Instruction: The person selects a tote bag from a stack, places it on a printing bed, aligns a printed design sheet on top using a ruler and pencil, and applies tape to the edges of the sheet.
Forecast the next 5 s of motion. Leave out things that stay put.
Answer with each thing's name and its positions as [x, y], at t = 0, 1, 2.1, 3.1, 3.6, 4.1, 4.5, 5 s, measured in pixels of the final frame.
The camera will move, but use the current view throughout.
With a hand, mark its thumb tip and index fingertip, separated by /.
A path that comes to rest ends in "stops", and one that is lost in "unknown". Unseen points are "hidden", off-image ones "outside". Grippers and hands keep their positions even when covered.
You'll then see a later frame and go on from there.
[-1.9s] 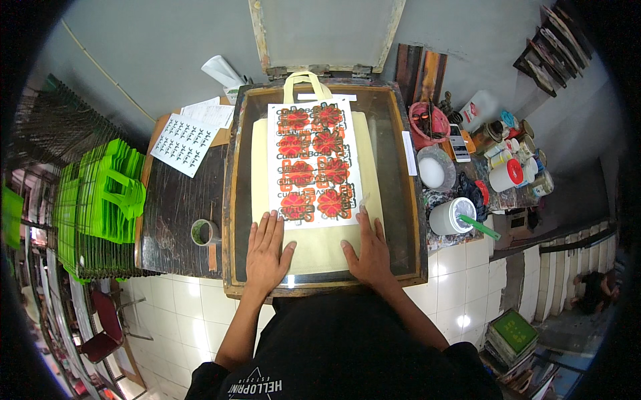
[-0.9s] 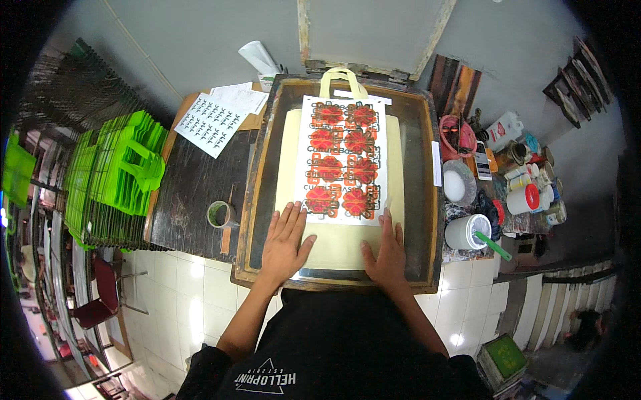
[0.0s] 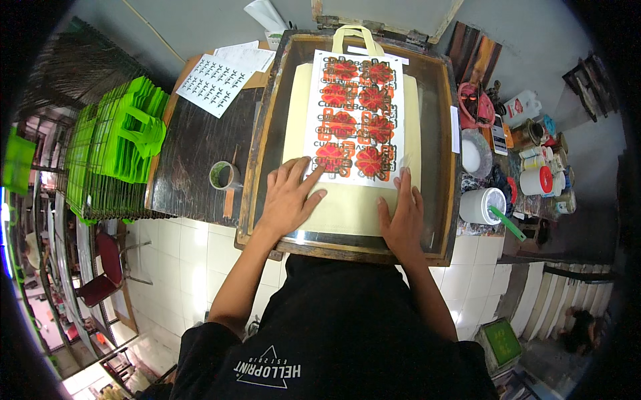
printed design sheet with red flowers: [357, 115] [352, 130] [353, 132] stops
strip of clear tape: [405, 162] [430, 163] [427, 145] stops
left hand: [320, 192]/[320, 165] [320, 211]/[320, 186] [319, 216]/[316, 189] [323, 220]/[320, 191] [323, 221]/[320, 192] [323, 221]/[320, 193] [316, 218]/[318, 189] [315, 218]/[315, 190]
right hand: [381, 201]/[406, 171] [388, 205]/[422, 172] [379, 187]/[420, 154] unknown

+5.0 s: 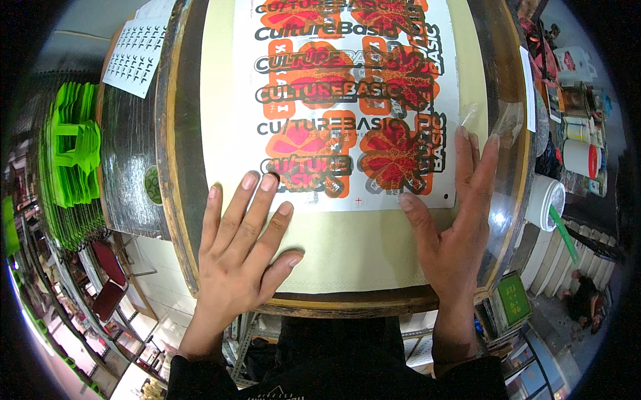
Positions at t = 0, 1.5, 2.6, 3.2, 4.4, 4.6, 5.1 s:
printed design sheet with red flowers: [346, 90] [348, 89] [347, 88] [349, 48] stops
strip of clear tape: [506, 121] [510, 123] [509, 122] [500, 86] [491, 84] [489, 88] [495, 98]
right hand: [405, 196]/[489, 138] [411, 196]/[490, 137] [405, 196]/[485, 135] [403, 189]/[494, 111] [430, 181]/[488, 108] [432, 178]/[487, 109] [417, 181]/[489, 116]

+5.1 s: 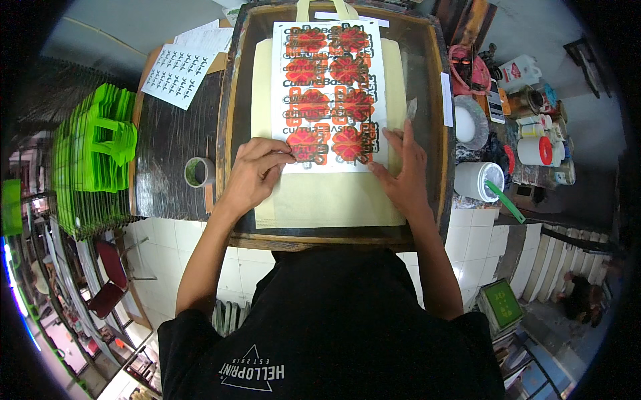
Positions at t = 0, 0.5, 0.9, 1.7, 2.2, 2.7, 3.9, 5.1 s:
strip of clear tape: [412, 109] [411, 110] [411, 110] [411, 109] [391, 106] [349, 119] [353, 92] [480, 106]
left hand: [275, 169]/[290, 162] [278, 169]/[286, 153] [277, 168]/[286, 152] [277, 167]/[288, 153] [280, 168]/[292, 157] [280, 166]/[293, 154] [343, 100]/[351, 77] [353, 100]/[352, 73]

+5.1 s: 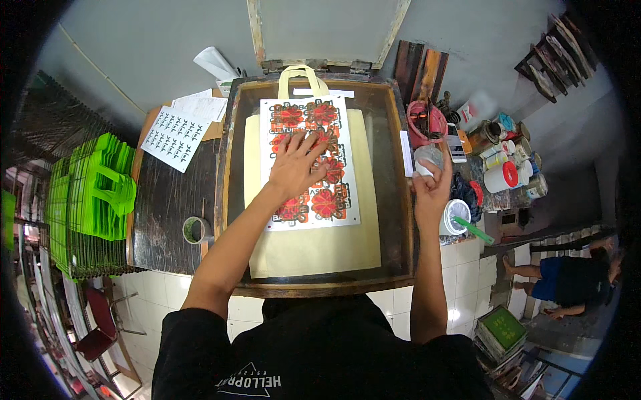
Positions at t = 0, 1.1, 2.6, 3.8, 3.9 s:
strip of clear tape: [433, 152] [396, 169] [360, 132] [352, 136] [352, 137]
strip of clear tape: [424, 168] hidden [374, 142] hidden hidden
right hand: [415, 174]/[444, 152] [405, 171]/[404, 173] [360, 128]/[367, 133] [351, 140]/[365, 133] [351, 140]/[365, 133]

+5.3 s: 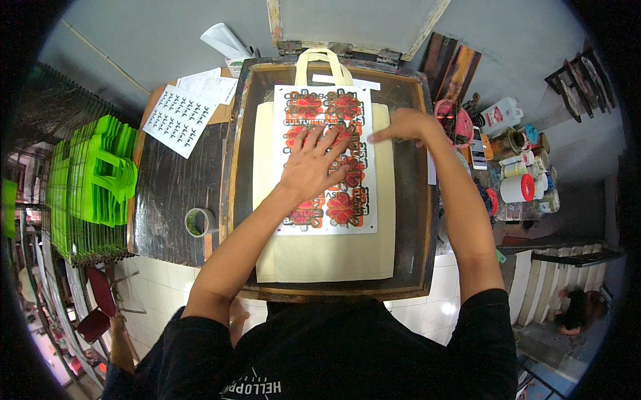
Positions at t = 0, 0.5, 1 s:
right hand: [373, 136]/[396, 134] [429, 148]/[414, 113] [414, 165]/[409, 117]

